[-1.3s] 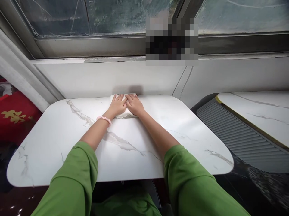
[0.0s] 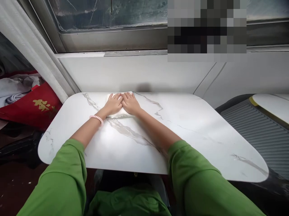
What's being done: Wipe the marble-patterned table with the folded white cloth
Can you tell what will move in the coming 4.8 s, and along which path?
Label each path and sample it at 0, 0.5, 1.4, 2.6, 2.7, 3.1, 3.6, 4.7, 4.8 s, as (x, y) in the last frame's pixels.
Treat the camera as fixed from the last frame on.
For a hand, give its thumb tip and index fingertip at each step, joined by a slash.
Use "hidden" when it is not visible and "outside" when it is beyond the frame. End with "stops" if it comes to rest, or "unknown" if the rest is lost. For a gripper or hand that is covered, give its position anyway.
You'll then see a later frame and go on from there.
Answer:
folded white cloth: (121, 106) (121, 102) (110, 150) (99, 110) (98, 116) (88, 151) (78, 127) (68, 127) (66, 136)
left hand: (121, 103)/(124, 97) (121, 98)/(124, 93) (111, 147)/(115, 134) (99, 107)/(103, 101) (98, 112)/(102, 106) (89, 147)/(94, 136) (79, 122)/(84, 114) (71, 122)/(76, 115) (67, 132)/(73, 122)
right hand: (124, 101)/(121, 95) (124, 97)/(122, 92) (113, 144)/(109, 132) (102, 105)/(100, 99) (101, 110)/(98, 104) (91, 145)/(89, 132) (81, 120)/(79, 113) (72, 120)/(72, 112) (68, 131)/(68, 120)

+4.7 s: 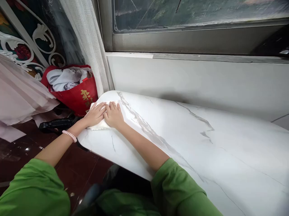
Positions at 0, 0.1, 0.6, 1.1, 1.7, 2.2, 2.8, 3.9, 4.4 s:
folded white cloth: (101, 117) (98, 125) (95, 138) (118, 103) (123, 106) (122, 148) (132, 115) (145, 118) (163, 168)
left hand: (104, 113)/(108, 107) (100, 121)/(105, 114) (96, 135)/(103, 123) (120, 99)/(124, 95) (124, 103)/(128, 99) (123, 143)/(128, 132) (134, 110)/(139, 105) (146, 113)/(150, 107) (168, 168)/(172, 152)
right hand: (106, 112)/(106, 104) (101, 120)/(102, 111) (96, 133)/(98, 122) (121, 98)/(120, 93) (126, 102)/(125, 96) (125, 142)/(123, 129) (137, 109)/(136, 103) (151, 113)/(146, 106) (171, 164)/(163, 146)

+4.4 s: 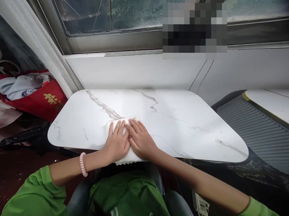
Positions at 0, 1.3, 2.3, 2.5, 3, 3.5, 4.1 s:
folded white cloth: (126, 140) (134, 98) (171, 127) (167, 110) (161, 96) (194, 126) (215, 137)
left hand: (128, 139)/(130, 127) (135, 94)/(137, 90) (179, 125)/(179, 115) (170, 105)/(171, 99) (164, 92)/(166, 87) (203, 125)/(201, 115) (230, 134)/(227, 122)
right hand: (130, 135)/(124, 125) (138, 94)/(134, 92) (179, 121)/(171, 115) (171, 104)/(165, 99) (166, 91)/(160, 89) (204, 122)/(194, 115) (229, 132)/(216, 122)

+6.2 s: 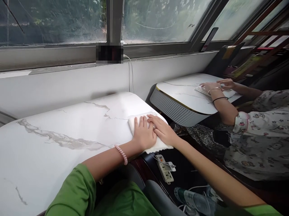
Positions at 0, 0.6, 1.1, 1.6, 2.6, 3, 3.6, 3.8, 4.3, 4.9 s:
folded white cloth: (150, 133) (125, 112) (112, 103) (118, 129) (94, 113) (94, 114) (97, 161) (94, 160) (71, 122) (72, 122)
left hand: (154, 130)/(151, 120) (127, 108)/(127, 102) (113, 99)/(113, 95) (122, 125)/(120, 116) (93, 109)/(94, 104) (93, 110)/(95, 104) (98, 159)/(100, 143) (91, 156)/(96, 143) (68, 116)/(73, 111) (68, 118)/(70, 111)
right hand: (153, 128)/(146, 122) (128, 106)/(123, 104) (114, 99)/(110, 97) (122, 124)/(116, 118) (96, 107)/(92, 105) (96, 108)/(92, 106) (101, 154)/(94, 143) (95, 152)/(90, 142) (72, 115)/(69, 113) (73, 115)/(71, 110)

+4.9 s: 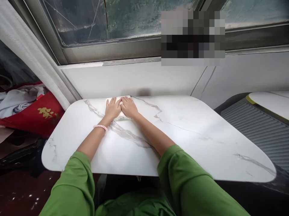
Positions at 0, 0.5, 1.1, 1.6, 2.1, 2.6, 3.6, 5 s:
folded white cloth: (120, 109) (115, 148) (100, 128) (98, 107) (97, 119) (86, 153) (81, 110) (68, 139)
left hand: (118, 105)/(121, 100) (115, 143)/(119, 132) (98, 124)/(102, 116) (96, 101)/(100, 97) (94, 114)/(98, 108) (84, 148)/(88, 136) (81, 106)/(84, 101) (66, 135)/(70, 124)
right hand: (123, 104)/(121, 99) (118, 143)/(118, 130) (102, 123)/(102, 114) (100, 101)/(100, 98) (98, 113)/(98, 106) (87, 148)/(86, 133) (83, 106)/(83, 101) (67, 135)/(69, 124)

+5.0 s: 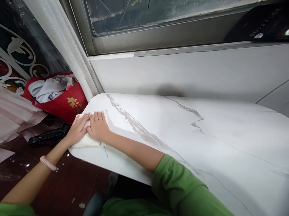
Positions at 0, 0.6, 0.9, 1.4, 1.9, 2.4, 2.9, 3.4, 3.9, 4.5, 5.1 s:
folded white cloth: (89, 130) (106, 101) (111, 109) (116, 151) (120, 112) (123, 102) (135, 123) (152, 157) (145, 109) (150, 108) (190, 167)
left hand: (88, 126)/(92, 115) (111, 96)/(114, 92) (111, 105)/(114, 99) (116, 147)/(119, 134) (121, 108)/(124, 101) (125, 98)/(127, 94) (136, 119)/(139, 110) (155, 155)/(159, 139) (148, 104)/(152, 97) (152, 104)/(156, 98) (198, 167)/(200, 147)
right hand: (88, 126)/(91, 115) (112, 97)/(113, 92) (113, 104)/(113, 98) (117, 146)/(115, 131) (122, 107)/(122, 100) (127, 98)/(126, 92) (140, 118)/(138, 109) (157, 152)/(151, 135) (150, 102)/(147, 98) (156, 102)/(151, 98) (203, 163)/(191, 144)

